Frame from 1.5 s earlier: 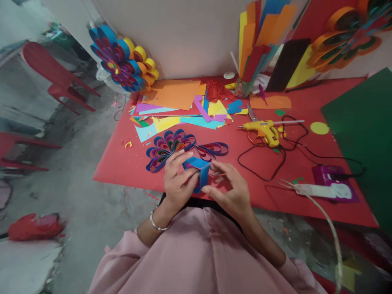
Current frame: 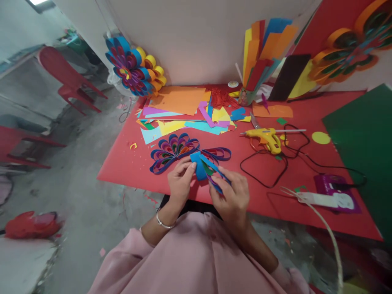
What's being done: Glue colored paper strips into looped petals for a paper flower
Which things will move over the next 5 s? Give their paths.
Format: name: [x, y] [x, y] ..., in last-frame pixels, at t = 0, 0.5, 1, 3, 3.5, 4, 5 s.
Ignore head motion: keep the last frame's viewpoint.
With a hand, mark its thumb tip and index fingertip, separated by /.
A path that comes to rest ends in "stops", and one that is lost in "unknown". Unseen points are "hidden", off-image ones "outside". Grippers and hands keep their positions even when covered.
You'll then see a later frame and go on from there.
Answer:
blue layered paper loop petal: [206, 170] [205, 172] [207, 171] [198, 177] [203, 180] [213, 178] [214, 181]
left hand: [195, 163]/[197, 165] [200, 167]/[199, 169] [201, 170]/[201, 169] [199, 163]/[198, 168] [200, 169]/[203, 172] [204, 171]/[206, 169] [211, 170]/[213, 170]
right hand: [213, 184]/[210, 179] [205, 191]/[196, 185] [208, 193]/[200, 188] [208, 174]/[205, 173] [212, 173]/[207, 171] [218, 167]/[216, 170] [219, 171]/[216, 173]

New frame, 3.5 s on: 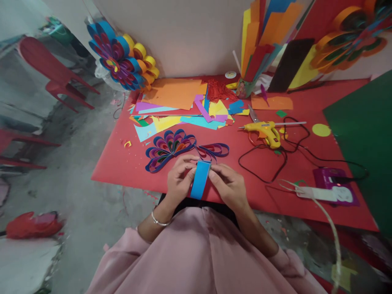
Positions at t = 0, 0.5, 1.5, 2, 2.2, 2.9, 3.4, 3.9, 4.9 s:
blue layered paper loop petal: [200, 180] [210, 177] [211, 180] [210, 180] [210, 180] [206, 165] [214, 129] [211, 129] [221, 98]
yellow hot glue gun: [266, 131] [266, 131] [266, 131] [266, 131] [266, 131] [266, 131] [263, 128] [275, 115] [328, 59]
left hand: [197, 168]/[200, 171] [200, 170]/[203, 168] [208, 169]/[210, 168] [206, 169]/[209, 169] [205, 169]/[209, 169] [201, 156]/[203, 155] [210, 127]/[211, 127] [206, 127]/[208, 129] [218, 88]/[218, 92]
right hand: [209, 172]/[204, 170] [215, 165]/[213, 167] [216, 169]/[213, 171] [217, 170]/[212, 173] [216, 170]/[212, 173] [224, 158]/[218, 155] [256, 129]/[269, 132] [262, 121]/[267, 127] [294, 77]/[321, 81]

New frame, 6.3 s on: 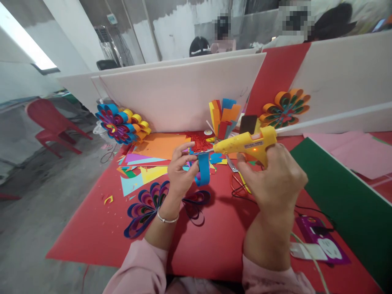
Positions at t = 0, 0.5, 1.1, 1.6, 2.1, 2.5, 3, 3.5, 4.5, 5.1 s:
yellow hot glue gun: [251, 145] [250, 144] [246, 144] [243, 144] [243, 144] [243, 144] [243, 144] [243, 143] [249, 143] [252, 143]
right hand: [244, 153]/[255, 153] [244, 153]/[254, 153] [242, 154]/[251, 149] [242, 153]/[249, 151] [242, 153]/[250, 153] [242, 154]/[249, 150] [242, 153]/[249, 149] [242, 153]/[250, 148] [249, 153]/[256, 148] [253, 154]/[257, 148]

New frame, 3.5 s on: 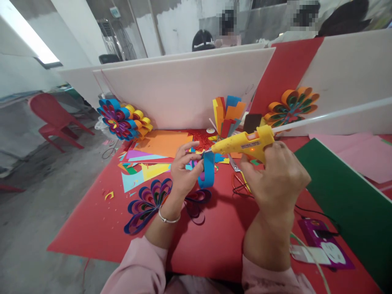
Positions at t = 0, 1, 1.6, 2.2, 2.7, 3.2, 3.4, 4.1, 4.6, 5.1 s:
yellow hot glue gun: [249, 143] [255, 143] [258, 143] [258, 142] [252, 143] [252, 143] [248, 144] [257, 142] stops
right hand: [247, 153]/[255, 148] [254, 153]/[262, 148] [259, 154]/[263, 148] [258, 153]/[264, 150] [251, 155]/[256, 148] [251, 154]/[257, 147] [251, 154]/[256, 149] [256, 152]/[264, 146] [257, 152]/[264, 147] [254, 152]/[264, 145]

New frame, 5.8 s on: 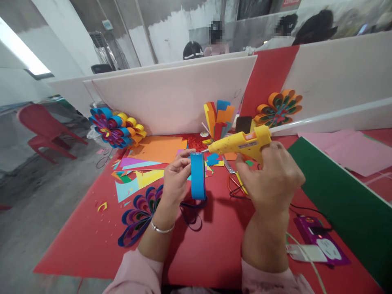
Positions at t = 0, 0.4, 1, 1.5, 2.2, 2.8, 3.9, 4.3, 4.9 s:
yellow hot glue gun: [246, 143] [241, 144] [237, 145] [238, 145] [249, 143] [240, 145] [247, 144] [247, 146] [244, 148]
right hand: [245, 153]/[252, 148] [240, 155]/[247, 149] [239, 157]/[242, 149] [239, 156]/[244, 147] [246, 155]/[253, 148] [240, 157]/[245, 150] [245, 157]/[249, 152] [248, 157]/[253, 152] [247, 160]/[252, 156]

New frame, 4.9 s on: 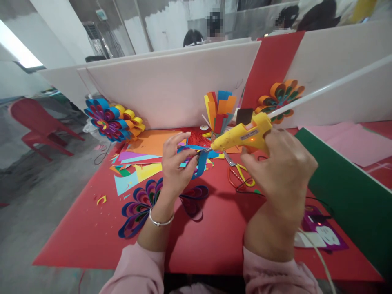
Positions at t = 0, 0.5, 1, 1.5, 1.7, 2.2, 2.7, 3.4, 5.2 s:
blue layered paper loop petal: [196, 160] [197, 161] [198, 160] [198, 161] [197, 163] [197, 165] [197, 164] [198, 164] [201, 167]
yellow hot glue gun: [247, 136] [249, 135] [253, 134] [245, 136] [245, 135] [250, 135] [254, 132] [251, 133] outside
right hand: [250, 147]/[255, 143] [251, 148]/[258, 145] [255, 146]/[261, 140] [248, 147]/[254, 134] [248, 147]/[255, 133] [252, 146]/[261, 134] [256, 144]/[262, 134] [254, 144]/[259, 135] [333, 176]/[385, 172]

